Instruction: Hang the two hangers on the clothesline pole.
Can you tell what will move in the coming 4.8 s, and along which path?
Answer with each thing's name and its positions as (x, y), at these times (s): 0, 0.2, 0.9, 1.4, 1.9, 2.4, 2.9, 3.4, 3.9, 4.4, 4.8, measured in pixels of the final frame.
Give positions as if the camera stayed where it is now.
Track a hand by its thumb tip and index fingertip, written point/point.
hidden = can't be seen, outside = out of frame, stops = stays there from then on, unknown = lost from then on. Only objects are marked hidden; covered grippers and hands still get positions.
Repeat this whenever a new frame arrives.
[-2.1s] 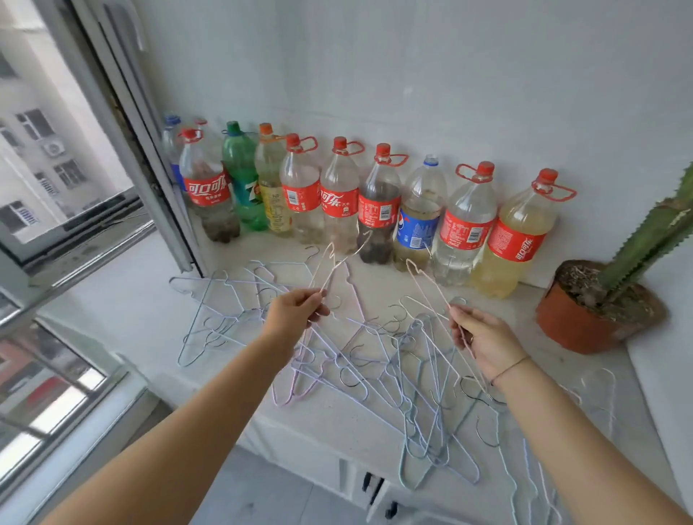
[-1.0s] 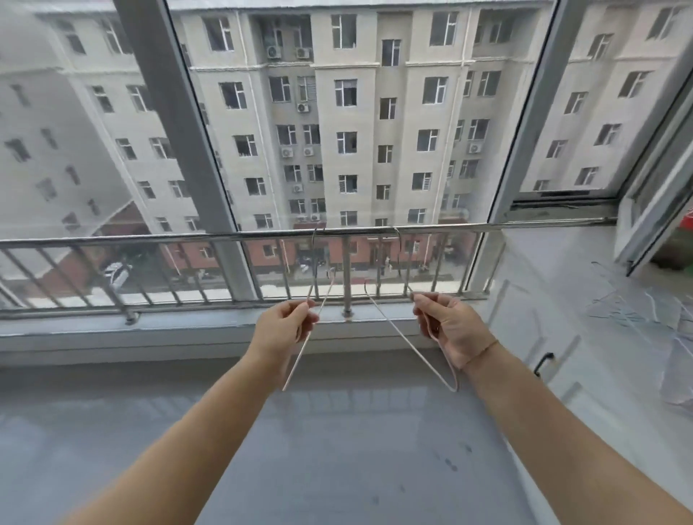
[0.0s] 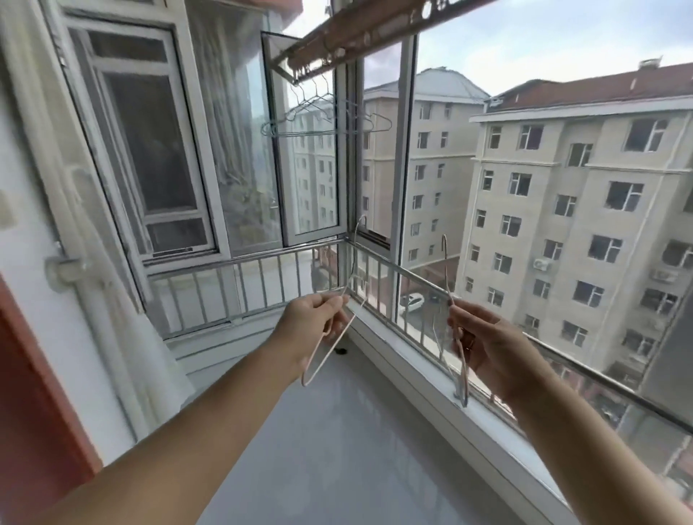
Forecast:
small pale pink wire hanger: (338, 325) (304, 277) (304, 178) (337, 131) (355, 115) (369, 117) (374, 126) (371, 120) (371, 120) hidden hidden
small pale pink wire hanger: (453, 336) (400, 280) (367, 166) (379, 119) (370, 117) (386, 110) (386, 119) (398, 116) (398, 116) hidden hidden
left hand: (337, 300)/(349, 304) (298, 254)/(309, 258) (284, 145)/(291, 150) (315, 109)/(321, 112) (325, 96)/(332, 100) (335, 94)/(342, 97) (338, 105)/(345, 110) (328, 143)/(332, 146) (368, 234)/(376, 232) (409, 308)/(426, 303) (481, 439)/(512, 431)
right hand: (458, 314)/(441, 300) (400, 250)/(392, 249) (347, 140)/(348, 136) (356, 96)/(354, 95) (347, 95)/(350, 89) (358, 91)/(357, 90) (357, 96)/(358, 93) (380, 133)/(379, 134) (390, 234)/(411, 232) (418, 343)/(452, 348) outside

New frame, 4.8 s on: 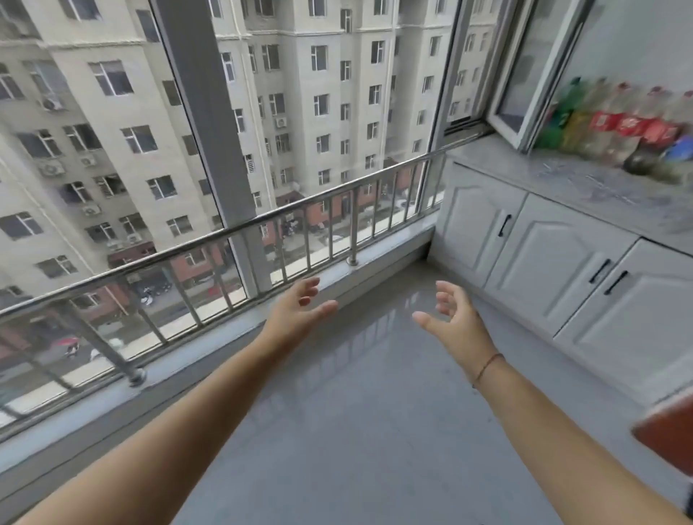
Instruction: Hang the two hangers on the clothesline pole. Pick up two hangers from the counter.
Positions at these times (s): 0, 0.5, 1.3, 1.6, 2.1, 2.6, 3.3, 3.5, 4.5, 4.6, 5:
left hand: (335, 302)/(322, 280) (462, 259)/(453, 243) (575, 190)/(571, 184) (604, 177)/(599, 173) (629, 171)/(627, 169) (677, 176)/(674, 178) outside outside/(686, 207) outside outside outside
right hand: (413, 312)/(433, 282) (549, 274)/(572, 258) (658, 214)/(675, 209) (686, 195)/outside outside outside outside outside outside outside outside

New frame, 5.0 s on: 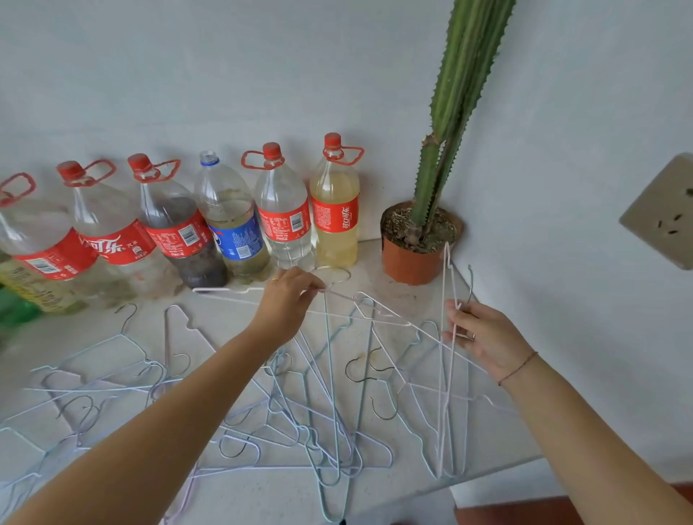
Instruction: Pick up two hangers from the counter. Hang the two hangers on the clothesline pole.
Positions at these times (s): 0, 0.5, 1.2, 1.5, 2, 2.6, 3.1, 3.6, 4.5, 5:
large pinkish-white wire hanger: (319, 303) (296, 357) (302, 357) (303, 352) (241, 387) outside hidden hidden hidden hidden
large pinkish-white wire hanger: (447, 352) (400, 350) (362, 362) (352, 368) (330, 386) outside hidden hidden hidden hidden
left hand: (312, 290)/(321, 288) (288, 306)/(295, 302) (288, 319)/(299, 316) (285, 316)/(296, 298) (221, 351)/(214, 333) outside unknown
right hand: (447, 311)/(442, 307) (386, 313)/(383, 315) (342, 322)/(336, 320) (334, 324)/(326, 321) (298, 332)/(288, 337) outside unknown

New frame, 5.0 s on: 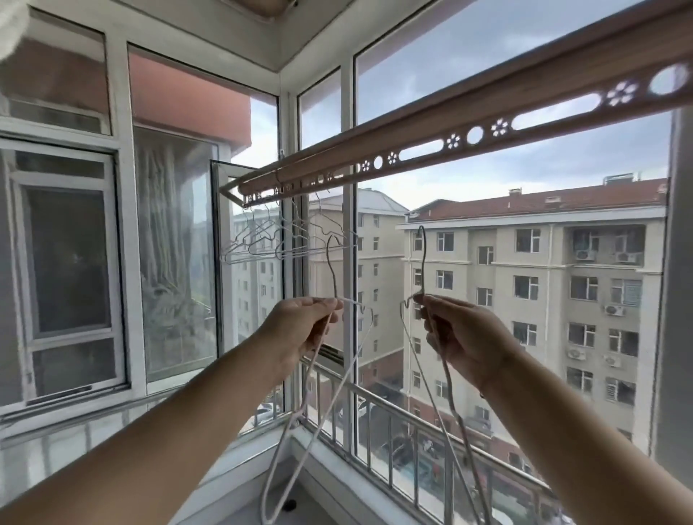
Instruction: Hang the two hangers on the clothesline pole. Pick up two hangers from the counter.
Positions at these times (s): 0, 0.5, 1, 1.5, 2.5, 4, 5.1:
large pinkish-white wire hanger: (319, 384) (312, 293) (325, 260) (332, 249) (333, 251) hidden hidden
large pinkish-white wire hanger: (442, 395) (385, 306) (378, 269) (386, 255) (384, 260) hidden hidden
left hand: (332, 303)/(342, 309) (318, 240)/(326, 242) (331, 215)/(337, 217) (337, 205)/(343, 208) (336, 215)/(340, 223) outside unknown
right hand: (419, 302)/(409, 300) (372, 242)/(367, 241) (366, 212)/(362, 213) (376, 203)/(373, 205) (376, 211)/(369, 217) outside unknown

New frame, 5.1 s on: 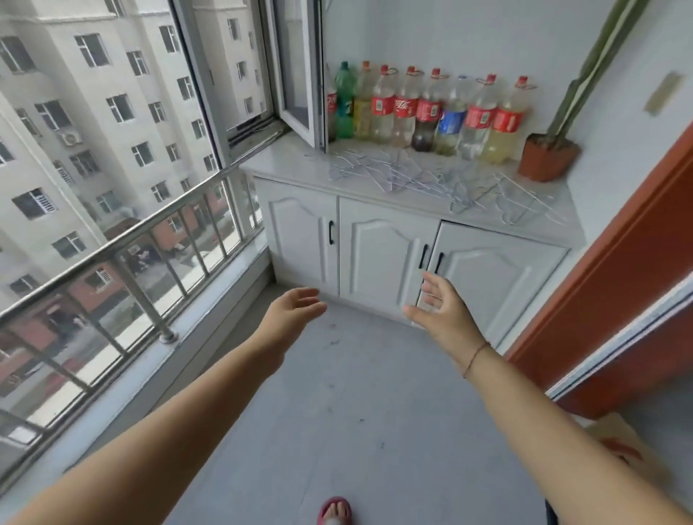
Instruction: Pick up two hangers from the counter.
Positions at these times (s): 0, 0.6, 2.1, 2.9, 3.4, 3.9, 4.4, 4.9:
small lavender wire hanger: hidden hidden (367, 180) (367, 180) (362, 177) (368, 155) (356, 151) (340, 162)
light blue wire hanger: hidden hidden (429, 167) (427, 164) (436, 150) (432, 144) (408, 134) (381, 137)
left hand: (325, 305)/(321, 290) (375, 202)/(374, 197) (378, 160)/(377, 162) (377, 168)/(375, 170) (373, 164)/(372, 168) (372, 142)/(375, 141) (359, 128)/(362, 128) (343, 138)/(345, 136)
right hand: (401, 305)/(420, 271) (443, 210)/(452, 201) (435, 164)/(437, 166) (426, 157)/(426, 159) (434, 141)/(431, 142) (431, 135)/(427, 135) (406, 123)/(401, 123) (377, 127)/(374, 125)

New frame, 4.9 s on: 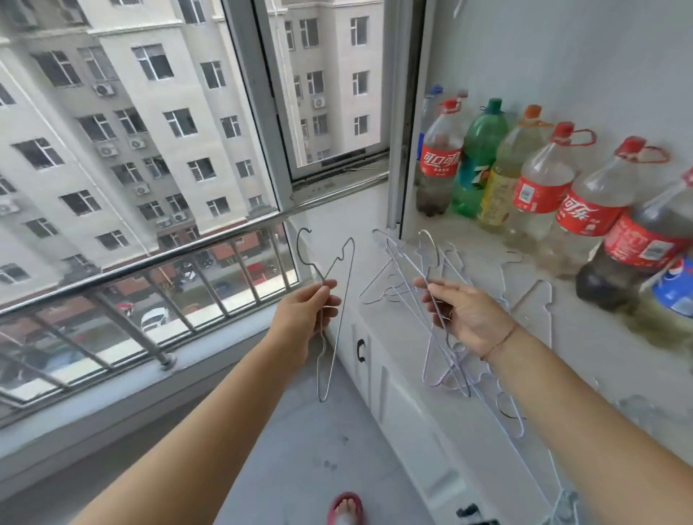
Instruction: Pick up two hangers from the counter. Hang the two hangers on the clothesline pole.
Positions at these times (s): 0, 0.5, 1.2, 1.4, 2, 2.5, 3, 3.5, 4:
small lavender wire hanger: (330, 314) (75, 454) hidden hidden hidden hidden hidden hidden hidden
light blue wire hanger: (426, 308) (204, 380) outside hidden hidden hidden hidden hidden hidden
left hand: (328, 290)/(338, 285) (26, 421)/(46, 400) unknown
right hand: (426, 286)/(414, 283) (171, 350)/(151, 354) unknown

